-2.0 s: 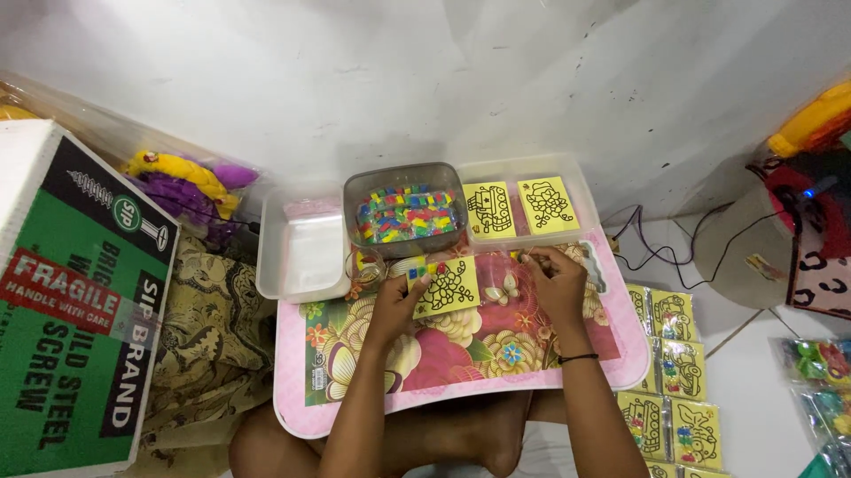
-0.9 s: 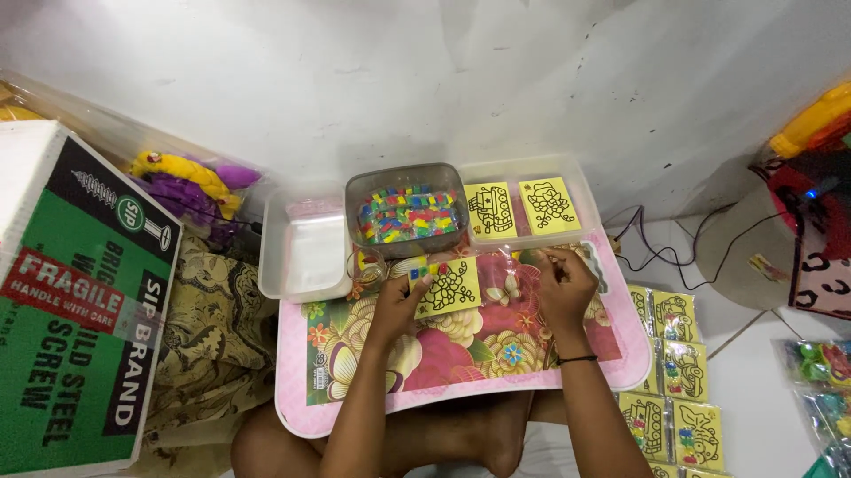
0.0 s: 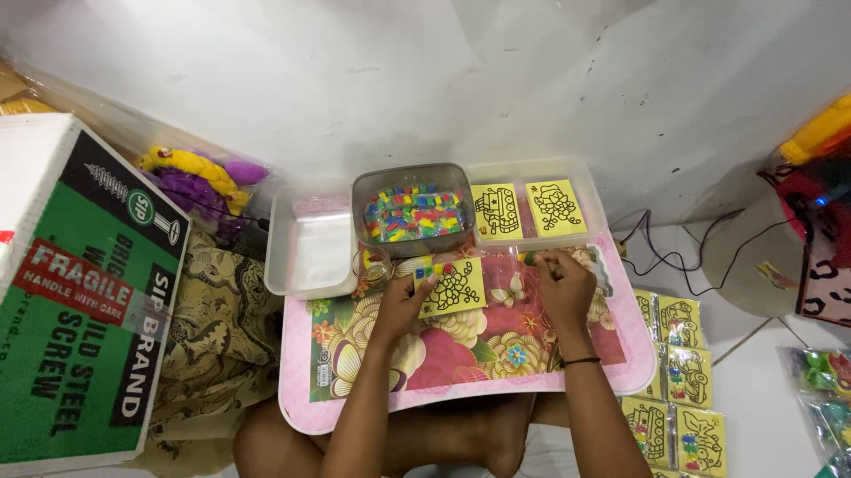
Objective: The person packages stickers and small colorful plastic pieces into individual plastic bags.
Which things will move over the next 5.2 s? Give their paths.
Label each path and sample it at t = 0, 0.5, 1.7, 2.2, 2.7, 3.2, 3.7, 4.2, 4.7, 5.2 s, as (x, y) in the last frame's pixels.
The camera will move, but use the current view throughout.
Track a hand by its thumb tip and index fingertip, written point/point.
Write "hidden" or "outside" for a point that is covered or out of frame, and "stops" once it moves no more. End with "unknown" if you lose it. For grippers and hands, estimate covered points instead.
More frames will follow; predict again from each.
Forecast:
clear plastic bag: (512, 278) (509, 277) (510, 281) (504, 290) (503, 286) (499, 285) (498, 284) stops
right hand: (539, 258)/(542, 256) (528, 259)/(532, 256) (517, 284)/(518, 274) (477, 302)/(477, 293) (467, 291)/(466, 289) (470, 285)/(470, 282) (470, 294)/(471, 281) (469, 289)/(470, 285) (469, 287)/(470, 281) (474, 282)/(474, 276)

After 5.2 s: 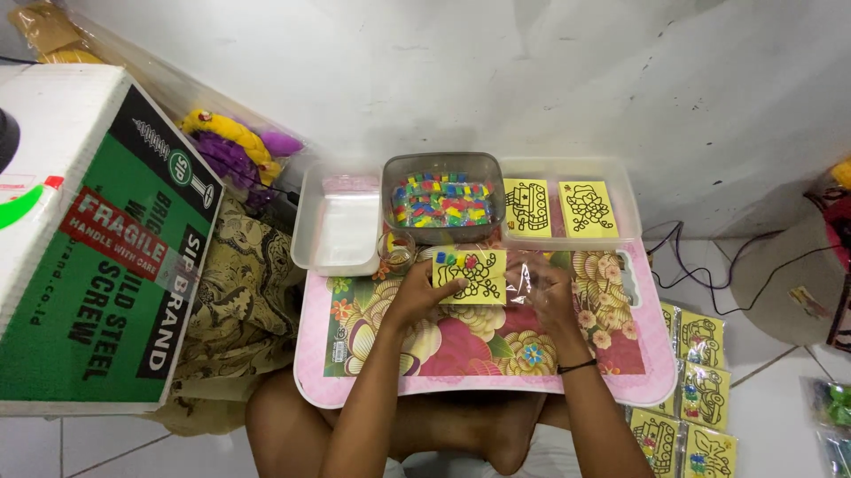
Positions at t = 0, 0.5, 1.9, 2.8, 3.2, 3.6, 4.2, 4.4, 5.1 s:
yellow picture sticker card with colorful pieces: (469, 276) (469, 276) (470, 278) (470, 279) (470, 277) (469, 273) (473, 267) (475, 260) (521, 274)
clear plastic bag: (527, 279) (524, 279) (513, 280) (506, 281) (500, 279) (495, 275) (488, 266) (481, 258) (526, 266)
left hand: (465, 283)/(462, 273) (466, 283)/(464, 273) (466, 283)/(463, 274) (466, 283)/(463, 272) (465, 281)/(463, 270) (464, 279)/(462, 268) (467, 272)/(467, 264) (470, 268)/(469, 261) (489, 282)/(492, 277)
right hand: (507, 277)/(508, 272) (507, 282)/(503, 273) (515, 275)/(487, 278) (516, 270)/(478, 272) (534, 268)/(487, 273) (526, 271)/(517, 279) (577, 257)/(542, 271) (571, 259)/(535, 275) (540, 269)/(533, 269)

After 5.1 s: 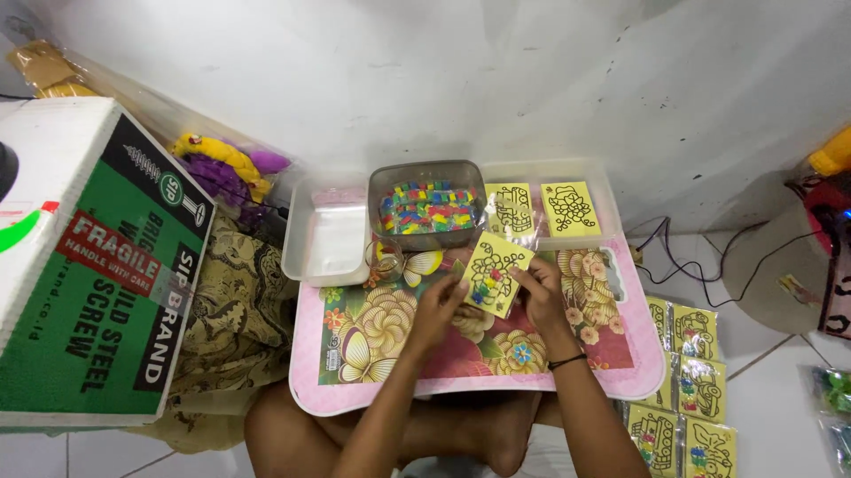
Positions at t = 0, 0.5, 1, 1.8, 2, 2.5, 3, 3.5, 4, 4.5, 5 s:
yellow picture sticker card with colorful pieces: (496, 275) (475, 288) (470, 284) (470, 290) stops
clear plastic bag: (500, 267) (477, 281) (470, 278) (471, 282) (472, 286) (468, 290) stops
left hand: (464, 284)/(469, 279) (458, 288)/(458, 273) (455, 286)/(454, 272) (457, 289)/(457, 274) (445, 278)/(443, 264) (441, 274)/(441, 256) (440, 271)/(441, 269) (441, 273)/(441, 274) (442, 274)/(443, 272) (439, 272)/(441, 265) (440, 271)/(443, 265)
right hand: (514, 269)/(507, 270) (491, 279)/(484, 276) (492, 278)/(493, 285) (493, 278)/(508, 235) (493, 279)/(501, 240) (489, 281)/(487, 255) (496, 275)/(492, 274) (497, 272)/(492, 275) stops

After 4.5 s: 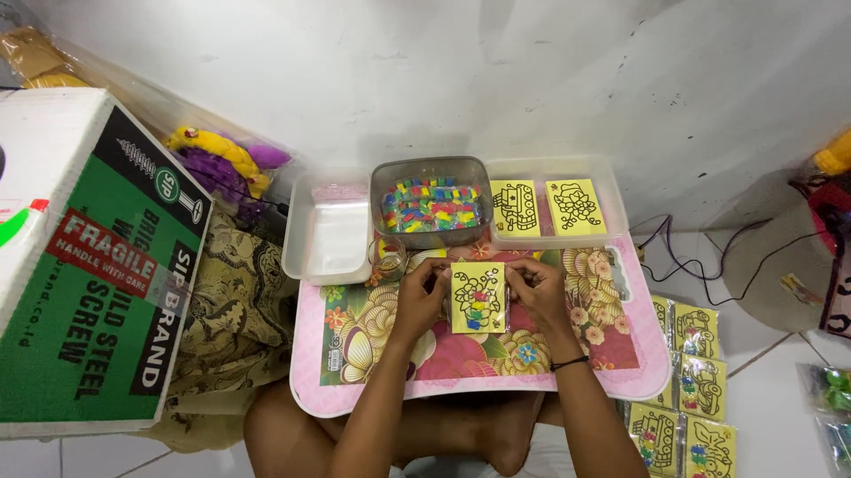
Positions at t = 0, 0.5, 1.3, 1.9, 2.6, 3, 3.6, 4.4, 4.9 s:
yellow picture sticker card with colorful pieces: (477, 297) (478, 296) (478, 288) (477, 283) stops
clear plastic bag: (477, 297) (478, 296) (478, 288) (477, 283) stops

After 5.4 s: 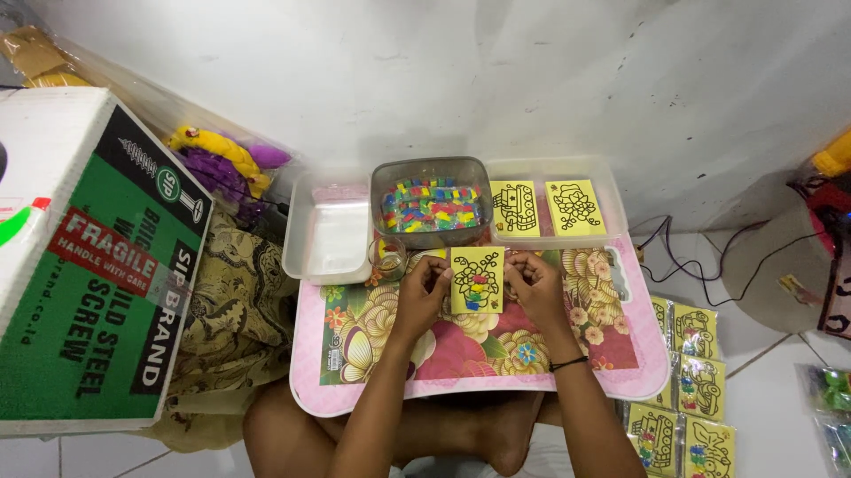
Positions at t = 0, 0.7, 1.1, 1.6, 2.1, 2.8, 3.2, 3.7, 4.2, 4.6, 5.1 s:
yellow picture sticker card with colorful pieces: (477, 280) (478, 281) (478, 281) (478, 280) (478, 281) (477, 281) (477, 278) (537, 268) (749, 374) (782, 450) (745, 470)
clear plastic bag: (477, 280) (478, 281) (478, 281) (478, 280) (478, 281) (477, 281) (477, 278) (537, 268) (749, 374) (782, 450) (745, 470)
left hand: (451, 270)/(450, 270) (450, 271)/(447, 269) (450, 272)/(449, 269) (450, 275)/(449, 268) (451, 275)/(449, 268) (452, 272)/(448, 270) (454, 270)/(448, 269) (455, 269)/(455, 266) (472, 283)/(471, 283) stops
right hand: (506, 267)/(504, 268) (506, 268)/(505, 268) (505, 268)/(504, 268) (507, 268)/(505, 268) (507, 268)/(505, 269) (507, 269)/(505, 268) (505, 266)/(503, 268) (572, 261)/(571, 262) (795, 369)/(801, 359) (829, 450)/(829, 451) (786, 468)/(782, 473)

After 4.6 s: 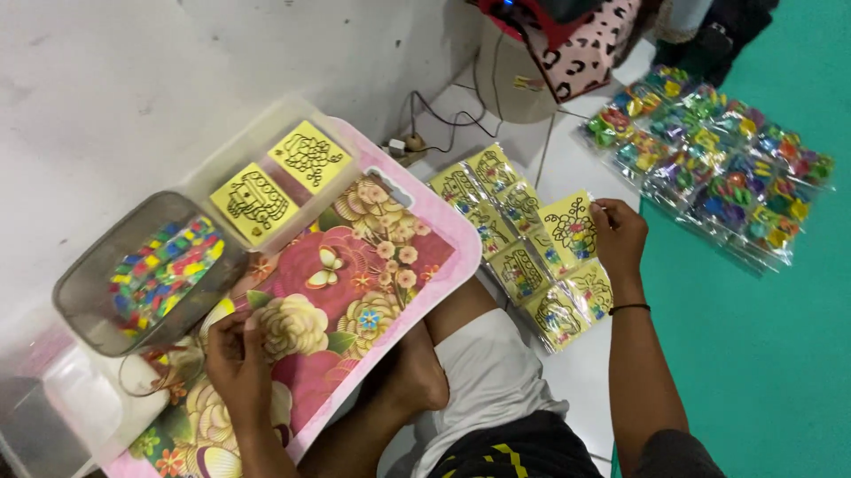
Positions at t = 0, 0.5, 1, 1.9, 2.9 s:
yellow picture sticker card with colorful pieces: (573, 228) (569, 257) (540, 252) (486, 162) (486, 160)
clear plastic bag: (573, 228) (569, 257) (540, 252) (486, 162) (486, 160)
right hand: (594, 206)/(595, 205) (587, 235)/(588, 239) (561, 236)/(557, 236) (505, 143)/(504, 142) (486, 169)/(491, 146)

